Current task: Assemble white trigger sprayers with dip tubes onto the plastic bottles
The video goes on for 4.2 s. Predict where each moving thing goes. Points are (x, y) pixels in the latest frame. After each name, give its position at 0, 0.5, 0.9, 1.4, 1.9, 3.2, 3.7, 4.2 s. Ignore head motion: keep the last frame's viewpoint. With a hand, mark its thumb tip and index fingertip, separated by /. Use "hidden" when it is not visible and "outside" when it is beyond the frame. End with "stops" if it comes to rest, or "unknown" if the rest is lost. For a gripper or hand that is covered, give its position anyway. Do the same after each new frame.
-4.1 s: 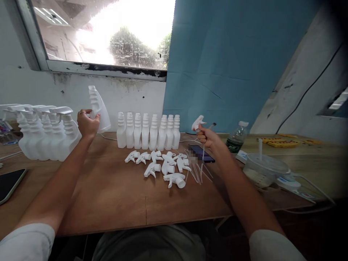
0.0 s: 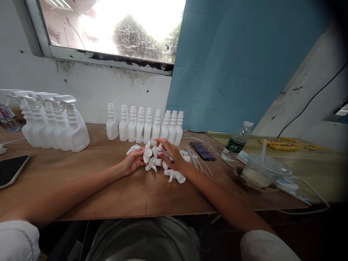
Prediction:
white trigger sprayer: (148, 152) (146, 154) (146, 155) (146, 155) (149, 159) (145, 157) (145, 158) (145, 161)
slim metal pen-like tool: (167, 156) (171, 157) (168, 157) (164, 166) (171, 153) (166, 157) (164, 158) (167, 154)
left hand: (147, 150)/(150, 149) (147, 149)/(146, 149) (147, 150)/(144, 149) (147, 149)/(144, 149) (149, 153)/(146, 152) (147, 151)/(148, 153) stops
right hand: (157, 154)/(154, 143) (158, 154)/(159, 159) (156, 151)/(162, 161) (154, 158)/(161, 165) (155, 149)/(162, 158) stops

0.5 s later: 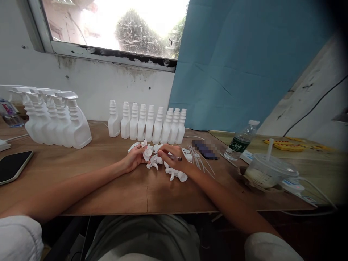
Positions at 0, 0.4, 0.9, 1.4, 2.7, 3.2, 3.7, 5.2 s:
slim metal pen-like tool: (173, 156) (170, 155) (166, 164) (173, 152) (168, 156) (166, 157) (169, 152) (171, 155)
right hand: (159, 153)/(161, 157) (158, 149)/(164, 159) (156, 157)/(163, 163) (157, 147)/(164, 156) (155, 151)/(161, 158) (155, 151)/(163, 158) (157, 148)/(161, 157) (162, 153)/(154, 161)

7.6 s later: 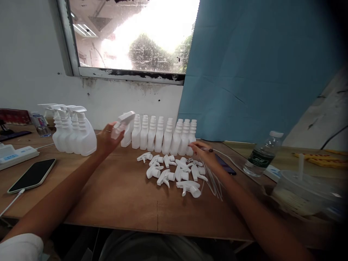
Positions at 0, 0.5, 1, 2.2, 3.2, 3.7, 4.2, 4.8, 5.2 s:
slim metal pen-like tool: (204, 149) (168, 140) (187, 129) (236, 106) (224, 147) (217, 148) (218, 142) (169, 164) (175, 166)
white plastic bottle: (117, 130) (141, 144) (151, 140) (118, 131) (114, 132) (123, 132) stops
white trigger sprayer: (127, 117) (152, 131) (173, 114) (240, 77) (211, 141) (209, 142) (208, 140) (153, 158) (145, 158)
translucent dip tube: hidden hidden hidden (200, 127) (215, 175) (212, 173) (213, 170) hidden hidden
left hand: (123, 133)/(116, 124) (147, 148)/(143, 141) (148, 153)/(141, 137) (114, 134)/(123, 138) (116, 138)/(108, 136) (122, 135)/(119, 137) (119, 136)/(117, 138) (150, 157)/(152, 159) (143, 150)/(147, 159)
right hand: (190, 144)/(189, 147) (150, 139)/(158, 140) (166, 121)/(170, 122) (237, 89)/(222, 90) (208, 141)/(215, 150) (208, 145)/(208, 146) (209, 140)/(209, 145) (157, 160)/(156, 159) (164, 160)/(165, 160)

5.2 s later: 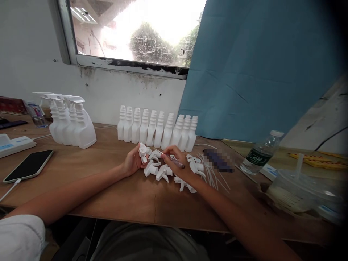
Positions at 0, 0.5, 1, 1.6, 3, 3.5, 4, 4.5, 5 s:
slim metal pen-like tool: (175, 161) (166, 164) (167, 165) (169, 164) (211, 147) (212, 158) (208, 156) (203, 153) (205, 151)
white trigger sprayer: (144, 152) (144, 156) (144, 157) (143, 164) (137, 160) stops
translucent dip tube: hidden hidden hidden (154, 164) (208, 167) hidden hidden hidden hidden
left hand: (143, 144)/(146, 154) (146, 147)/(143, 155) (146, 149)/(143, 156) (148, 153)/(144, 163) (141, 147)/(137, 153) (137, 144)/(134, 150) (117, 133)/(117, 134) (97, 124)/(94, 122) (89, 123)/(73, 120)
right hand: (163, 155)/(165, 155) (158, 162)/(155, 159) (158, 163)/(155, 161) (158, 164)/(154, 165) (205, 148)/(207, 154) (211, 166)/(209, 164) unknown

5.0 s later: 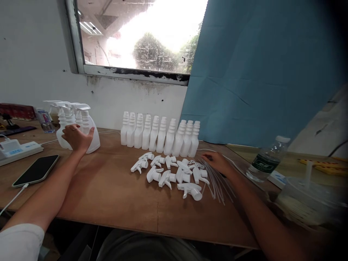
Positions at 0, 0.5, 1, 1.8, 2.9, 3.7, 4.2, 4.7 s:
slim metal pen-like tool: (208, 157) (210, 153) (197, 157) (217, 153) (234, 141) (231, 149) (212, 151) (213, 151)
white plastic bottle: (91, 136) (102, 125) (161, 150) (168, 149) (124, 128) (114, 129) (117, 130) (119, 130)
white trigger sprayer: (83, 107) (108, 110) (184, 146) (212, 144) (254, 138) (218, 140) (207, 147) (207, 142)
translucent dip tube: hidden hidden hidden hidden (211, 132) (218, 176) (214, 176) (213, 175)
left hand: (94, 129)/(79, 126) (107, 131)/(98, 124) (155, 159)/(158, 148) (151, 159)/(150, 148) (117, 131)/(124, 138) (113, 139)/(109, 140) (117, 143)/(115, 144) (114, 140)/(113, 139)
right hand: (201, 157)/(200, 159) (202, 149)/(197, 150) (175, 153)/(180, 155) (200, 142)/(203, 149) (251, 133)/(244, 130) (214, 141)/(219, 149) (206, 148)/(208, 150) (206, 145)/(207, 146)

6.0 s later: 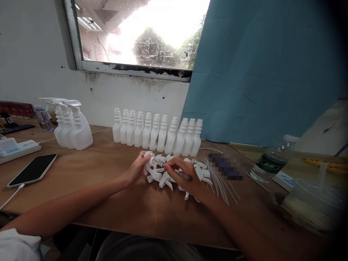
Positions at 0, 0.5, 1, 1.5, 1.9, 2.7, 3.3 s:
slim metal pen-like tool: (178, 172) (177, 175) (183, 169) (183, 176) (215, 156) (213, 157) (212, 158)
white trigger sprayer: (149, 162) (150, 160) (153, 168) (151, 160) (135, 151) (132, 155) (132, 155)
translucent dip tube: hidden hidden (165, 170) (165, 162) (214, 177) hidden hidden
left hand: (153, 155)/(148, 158) (152, 156)/(149, 158) (157, 159)/(155, 165) (152, 152)/(154, 159) (138, 146)/(135, 144) (127, 140)/(124, 138) (90, 135)/(77, 131)
right hand: (166, 167)/(170, 173) (166, 166)/(170, 175) (170, 164)/(175, 171) (170, 169)/(160, 164) (200, 150)/(198, 154) unknown

